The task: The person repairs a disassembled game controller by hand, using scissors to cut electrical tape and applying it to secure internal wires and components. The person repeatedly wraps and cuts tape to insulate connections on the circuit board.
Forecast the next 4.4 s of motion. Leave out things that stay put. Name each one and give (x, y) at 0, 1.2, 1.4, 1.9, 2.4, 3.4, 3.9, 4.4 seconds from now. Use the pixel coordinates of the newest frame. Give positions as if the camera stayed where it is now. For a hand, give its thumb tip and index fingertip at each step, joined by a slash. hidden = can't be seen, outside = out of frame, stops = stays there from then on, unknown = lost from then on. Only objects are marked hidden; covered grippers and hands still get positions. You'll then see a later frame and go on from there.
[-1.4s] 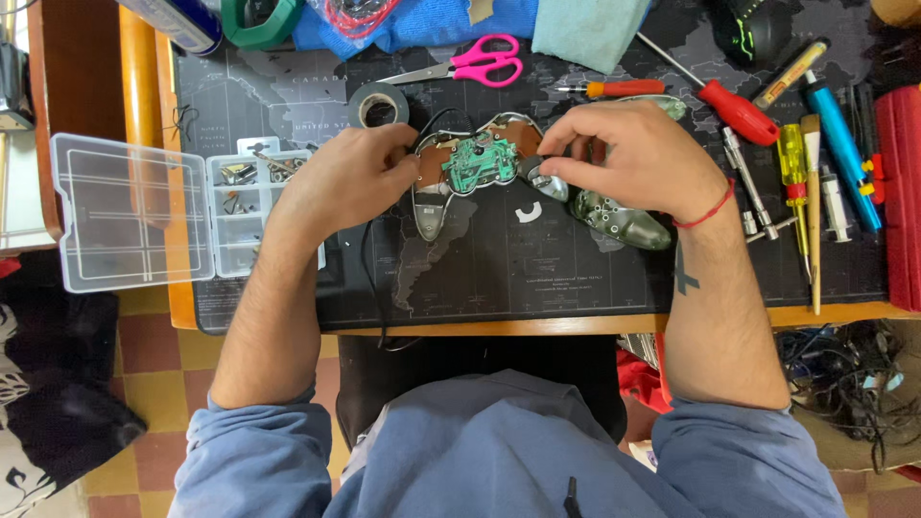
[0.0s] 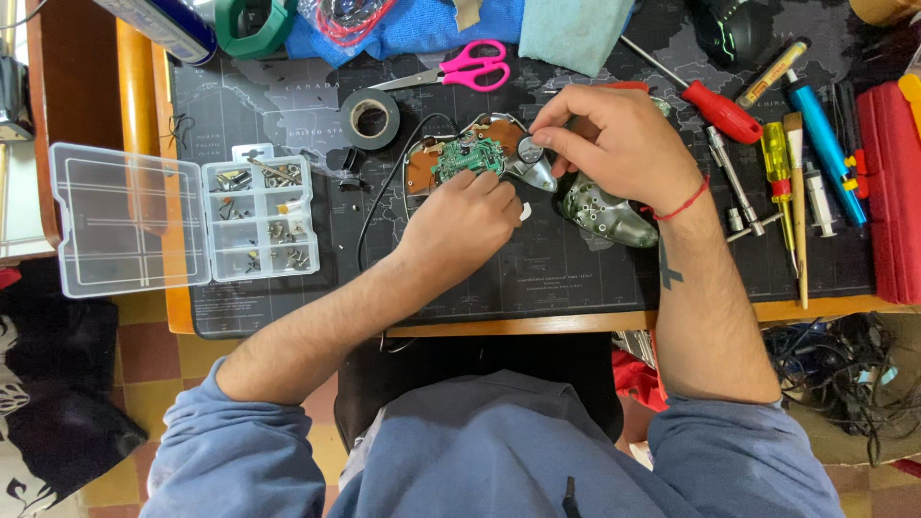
small white plastic part: (525, 210) hidden hidden (505, 207) (495, 203) (502, 169) (501, 176) (497, 175)
left hand: (514, 213)/(501, 223) (502, 227)/(499, 219) (490, 200)/(486, 196) (449, 157)/(450, 149) (467, 154)/(478, 148) (488, 156)/(478, 178) (495, 161)/(496, 173) (478, 216)/(478, 189)
right hand: (536, 135)/(541, 139) (540, 141)/(539, 146) (536, 146)/(538, 146) (504, 196)/(517, 193) (499, 198)/(507, 193) (511, 147)/(503, 142) (522, 151)/(514, 149) (545, 142)/(545, 135)

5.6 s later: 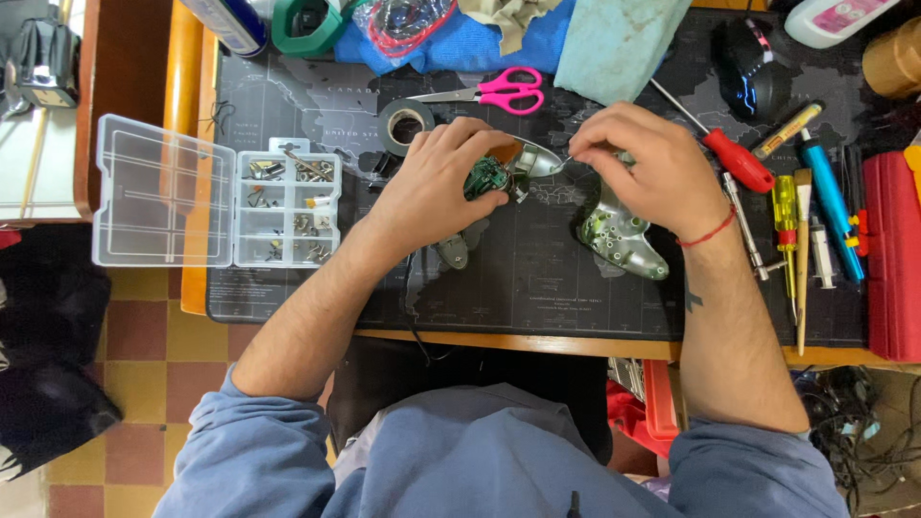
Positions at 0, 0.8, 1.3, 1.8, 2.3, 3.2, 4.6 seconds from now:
open game controller with circuit board: (486, 177) (493, 203) (495, 202) (495, 202) (493, 201) (494, 203) (494, 211)
left hand: (502, 199)/(509, 141) (498, 233)/(525, 187) (500, 231)/(525, 187) (500, 230)/(527, 183) (498, 229)/(530, 170) (503, 236)/(537, 155) (494, 249)/(512, 202)
right hand: (580, 149)/(574, 151) (557, 191)/(564, 197) (549, 195)/(558, 203) (549, 192)/(558, 203) (547, 186)/(554, 185) (549, 199)/(559, 206) (557, 222)/(538, 175)

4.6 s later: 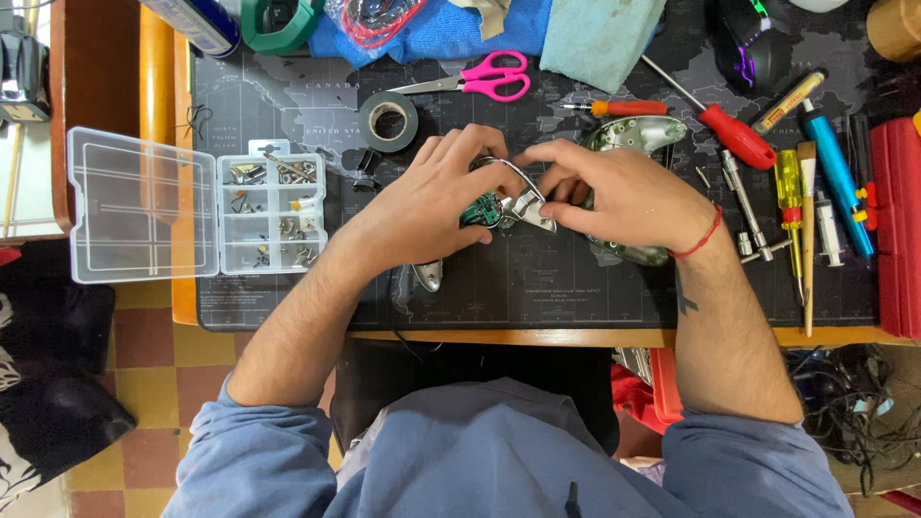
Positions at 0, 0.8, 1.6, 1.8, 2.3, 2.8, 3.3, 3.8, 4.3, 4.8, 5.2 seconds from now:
left hand: (484, 244)/(499, 195) (507, 241)/(512, 194) (512, 221)/(516, 204) (514, 219)/(509, 202) (512, 217)/(514, 203) (507, 216)/(521, 206) (512, 207)/(519, 191) (494, 161)/(496, 150) (494, 160)/(499, 152) (487, 152)/(482, 148) (480, 160)/(467, 162)
right hand: (546, 214)/(525, 166) (537, 207)/(521, 170) (542, 218)/(521, 173) (544, 217)/(520, 171) (544, 214)/(522, 170) (543, 214)/(521, 174) (543, 202)/(522, 169) (546, 201)/(529, 169) (555, 199)/(540, 170) stops

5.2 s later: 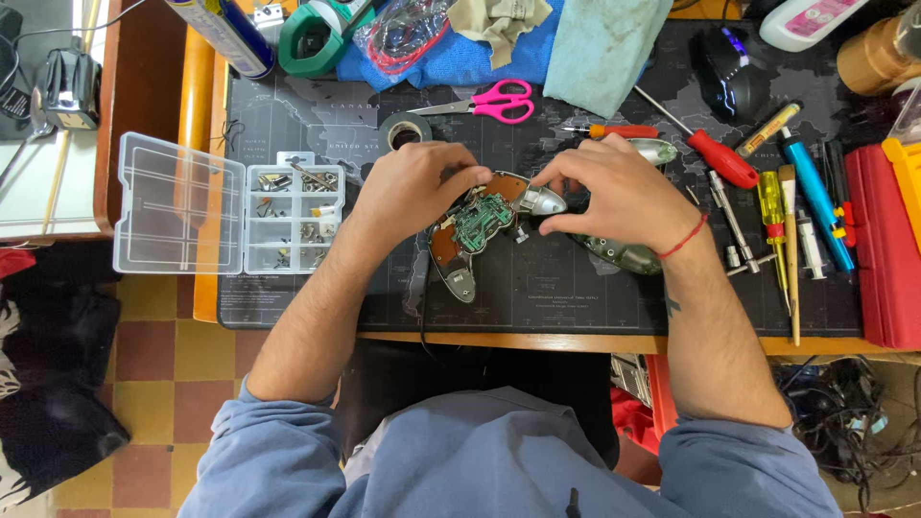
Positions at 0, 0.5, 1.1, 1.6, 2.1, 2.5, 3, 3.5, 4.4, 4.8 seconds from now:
black electrical tape roll: (404, 134) (404, 134) (404, 134) (410, 133) (456, 119) (482, 118) (483, 124) (486, 127) (469, 169) (460, 173)
left hand: (488, 172)/(476, 174) (501, 183)/(497, 161) (399, 98)/(415, 90) (423, 159)/(407, 100) (460, 151)/(444, 73) (454, 119)/(452, 103) (448, 121)/(447, 127) (401, 99)/(407, 107) (461, 135)/(458, 141) (447, 130)/(448, 139)
right hand: (540, 234)/(545, 189) (556, 213)/(558, 180) (536, 205)/(544, 163) (517, 186)/(523, 163) (476, 137)/(470, 118) (482, 147)/(491, 120) (486, 149)/(492, 130) (497, 141)/(496, 122) (482, 141)/(473, 113) (477, 141)/(473, 129)

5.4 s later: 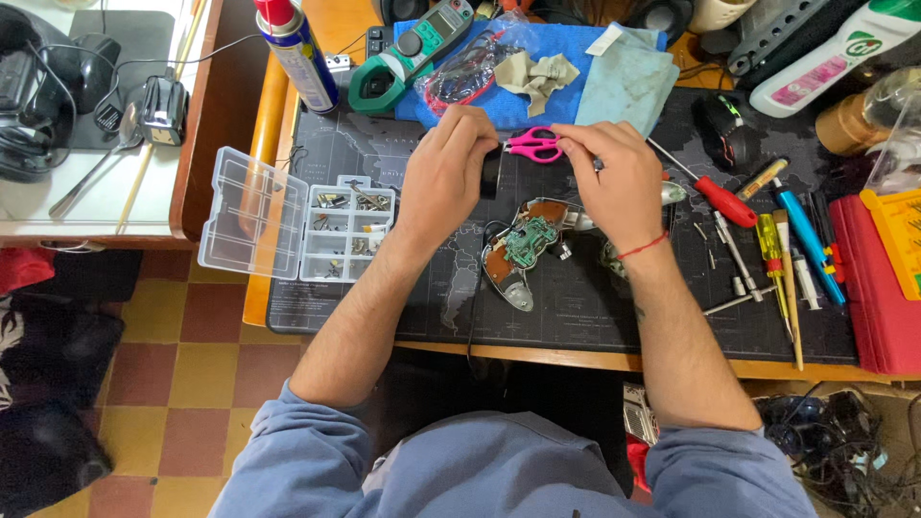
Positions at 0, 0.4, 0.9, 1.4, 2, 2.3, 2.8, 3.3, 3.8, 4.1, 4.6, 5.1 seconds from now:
pink-handled scissors: (512, 145) (511, 145) (521, 155) (571, 156) (558, 170) (553, 172) (550, 174) (550, 172) (552, 170) (553, 170) (564, 148) (518, 161)
left hand: (494, 136)/(493, 144) (491, 142)/(488, 148) (493, 142)/(488, 151) (486, 140)/(479, 149) (478, 136)/(476, 148) (481, 137)/(477, 150) (480, 137)/(478, 151) (481, 136)/(479, 150) (485, 165)/(472, 95) (485, 164)/(476, 99) (480, 165)/(485, 105) (481, 153)/(494, 120)
right hand: (563, 140)/(552, 131) (538, 150)/(524, 139) (547, 169)/(553, 158) (599, 172)/(593, 152) (580, 198)/(579, 166) (576, 197)/(573, 164) (574, 190)/(566, 166) (575, 186)/(568, 166) (577, 184)/(572, 168) (580, 187)/(573, 167) (583, 162)/(579, 144) (544, 170)/(537, 162)

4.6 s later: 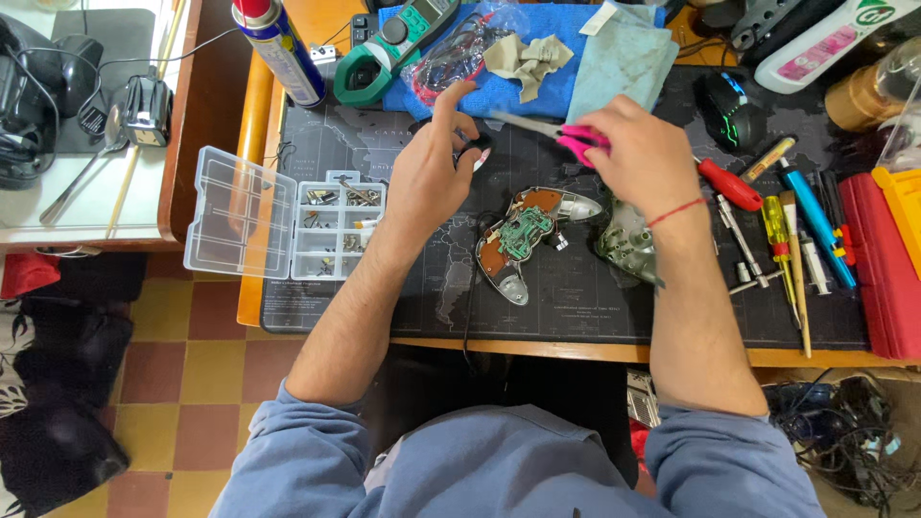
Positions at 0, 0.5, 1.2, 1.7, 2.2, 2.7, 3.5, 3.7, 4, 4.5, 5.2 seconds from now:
black electrical tape roll: (473, 150) (477, 157) (496, 177) (497, 168) (465, 163) (444, 150) stops
pink-handled scissors: (560, 134) (514, 149) (508, 150) stops
cut piece of black tape: hidden hidden hidden hidden (410, 97) (461, 109) (552, 170) (550, 177) (552, 174) (549, 176) (507, 179)
left hand: (471, 155)/(473, 92) (472, 142)/(484, 107) (495, 145)/(503, 116) (477, 131)/(470, 101) (404, 95)/(406, 73) (437, 106)/(459, 106) (527, 179)/(554, 171) (528, 180)/(559, 171) (528, 180)/(556, 169) (531, 174)/(557, 167) (533, 181)/(546, 157)
right hand: (579, 148)/(575, 128) (540, 157)/(533, 149) (509, 163)/(509, 148) (504, 158)/(509, 139) (471, 153)/(480, 133) (472, 119)/(486, 125) (565, 167)/(565, 163) (563, 171)/(561, 173) (571, 165)/(567, 173) (568, 166)/(570, 175) (584, 171)/(592, 176)

